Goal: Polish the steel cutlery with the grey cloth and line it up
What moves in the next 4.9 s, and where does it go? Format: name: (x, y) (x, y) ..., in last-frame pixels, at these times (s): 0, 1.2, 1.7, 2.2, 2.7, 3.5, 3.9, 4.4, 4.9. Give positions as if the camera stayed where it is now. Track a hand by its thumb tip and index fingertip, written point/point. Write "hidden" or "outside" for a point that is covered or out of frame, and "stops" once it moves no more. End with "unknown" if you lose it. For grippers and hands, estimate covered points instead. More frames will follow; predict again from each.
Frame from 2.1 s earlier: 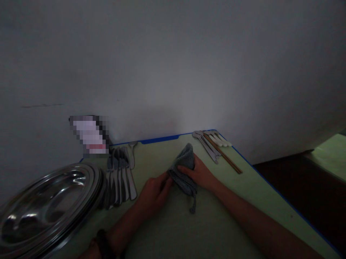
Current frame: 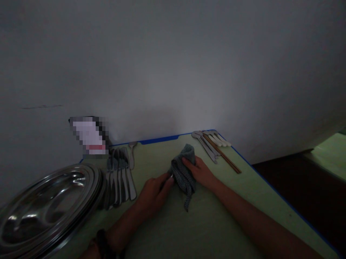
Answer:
grey cloth: (183, 170) (187, 162) (186, 162) (183, 166) (171, 160) (170, 162) (172, 158) (176, 167) (174, 166)
steel spoon: (171, 176) (177, 162) (178, 164) (175, 176) (173, 177) (170, 178) (165, 171) (162, 170) (166, 175)
left hand: (173, 179)/(174, 188) (170, 174)/(170, 187) (172, 175)/(171, 189) (176, 183)/(169, 197) (172, 174)/(172, 189) (174, 184)/(172, 195) (166, 172)/(164, 188) (159, 168)/(157, 185) (172, 183)/(165, 202)
right hand: (182, 158)/(182, 163) (196, 147)/(190, 151) (197, 151)/(196, 155) (186, 154)/(183, 158) (177, 150)/(173, 152) (178, 145)/(172, 152) (178, 148)/(174, 151) (175, 158)/(174, 156) (181, 149)/(175, 155)

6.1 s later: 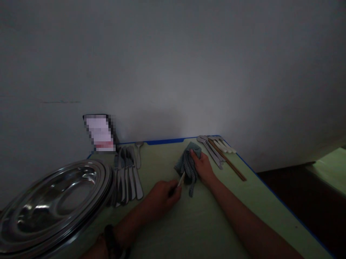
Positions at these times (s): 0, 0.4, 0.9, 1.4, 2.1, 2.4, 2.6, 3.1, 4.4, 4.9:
grey cloth: (188, 164) (185, 164) (180, 167) (179, 167) (182, 163) (182, 163) (181, 164) (181, 164) (178, 166) (182, 163)
steel spoon: (182, 178) (179, 181) (181, 170) (180, 170) (179, 167) (178, 166) (178, 167) (178, 167) (175, 165) (174, 170)
left hand: (180, 188)/(175, 198) (182, 187)/(179, 196) (179, 186)/(180, 191) (180, 186)/(180, 195) (176, 175)/(176, 183) (174, 174)/(175, 182) (175, 175)/(176, 182) (175, 175)/(176, 182) (170, 170)/(171, 178) (170, 174)/(166, 188)
right hand: (190, 150)/(188, 155) (193, 150)/(188, 158) (187, 152)/(183, 156) (185, 153)/(181, 155) (191, 149)/(185, 151) (191, 148)/(185, 152) (191, 148)/(185, 152) (190, 149)/(184, 152) (185, 154)/(182, 154) (189, 150)/(186, 151)

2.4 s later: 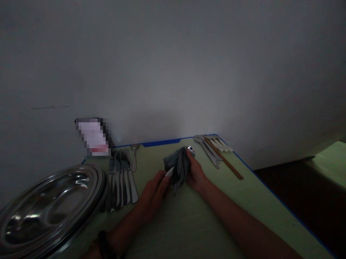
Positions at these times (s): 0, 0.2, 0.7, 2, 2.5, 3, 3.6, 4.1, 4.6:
grey cloth: (177, 165) (177, 166) (176, 166) (173, 169) (177, 165) (175, 169) (179, 189) (196, 188) (197, 186)
steel spoon: (173, 169) (173, 170) (173, 170) (170, 168) (169, 173) (173, 177) (175, 181) (173, 177) (174, 177)
left hand: (169, 177)/(170, 185) (169, 179)/(171, 185) (169, 179)/(171, 185) (164, 174)/(166, 181) (164, 178)/(160, 192) (175, 185)/(173, 190) (161, 170)/(161, 178) (159, 167)/(159, 176) (170, 178)/(163, 163)
right hand: (186, 149)/(180, 154) (186, 150)/(180, 154) (185, 150)/(179, 154) (179, 156)/(177, 156) (184, 152)/(181, 152) (181, 152)/(178, 156) (165, 173)/(163, 178) (176, 181)/(179, 187) (179, 179)/(182, 185)

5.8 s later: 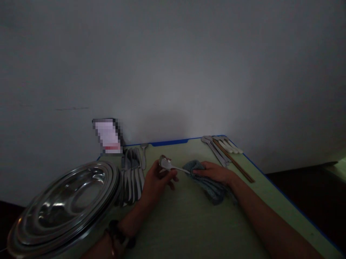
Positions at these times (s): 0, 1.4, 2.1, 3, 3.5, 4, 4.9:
grey cloth: (207, 183) (187, 163) (182, 159) (185, 159) (186, 165) (187, 162) (185, 166)
steel spoon: (180, 169) (170, 176) hidden (179, 173) (180, 169) stops
left hand: (177, 171)/(170, 163) (173, 168)/(177, 178) (185, 181)/(185, 178) (181, 174)/(184, 174) (178, 172)/(181, 175) (179, 174)/(183, 176) (178, 171)/(181, 177)
right hand: (193, 173)/(192, 178) (198, 150)/(188, 153) (188, 162)/(186, 156) (191, 155)/(188, 152) (189, 160)/(187, 154) (195, 149)/(194, 160) (189, 163)/(188, 156)

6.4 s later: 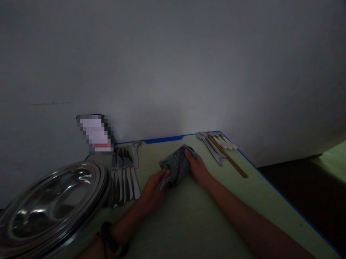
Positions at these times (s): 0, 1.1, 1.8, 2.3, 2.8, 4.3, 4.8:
grey cloth: (177, 165) (179, 165) (180, 171) (175, 173) (177, 171) (183, 159) (183, 165)
steel spoon: (165, 181) (156, 153) (163, 154) (155, 152) (153, 152) hidden hidden
left hand: (170, 175)/(174, 177) (167, 164)/(162, 175) (166, 167)/(165, 168) (159, 163)/(158, 166) (159, 161)/(158, 165) (173, 173)/(176, 178) (172, 175)/(175, 176)
right hand: (186, 152)/(180, 154) (193, 145)/(180, 147) (192, 145)/(179, 148) (184, 163)/(178, 155) (188, 161)/(183, 155) (189, 150)/(187, 150) (189, 149)/(186, 151)

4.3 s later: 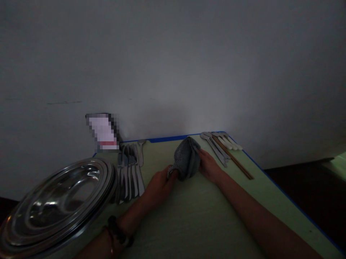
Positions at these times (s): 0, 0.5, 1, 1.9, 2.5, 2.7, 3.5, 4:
steel spoon: hidden hidden (185, 172) (177, 176) (180, 177) (178, 171) (176, 173) (177, 175)
left hand: (177, 172)/(180, 177) (177, 173)/(179, 175) (181, 182)/(178, 189) (179, 178)/(179, 183) (183, 182)/(180, 191) (179, 177)/(175, 188) (180, 176)/(176, 187) (178, 181)/(172, 193)
right hand: (193, 149)/(191, 149) (194, 148)/(190, 150) (198, 147)/(191, 148) (185, 154)/(183, 153) (196, 149)/(189, 150) (189, 151)/(189, 148) (187, 156)/(186, 152) (190, 150)/(188, 148)

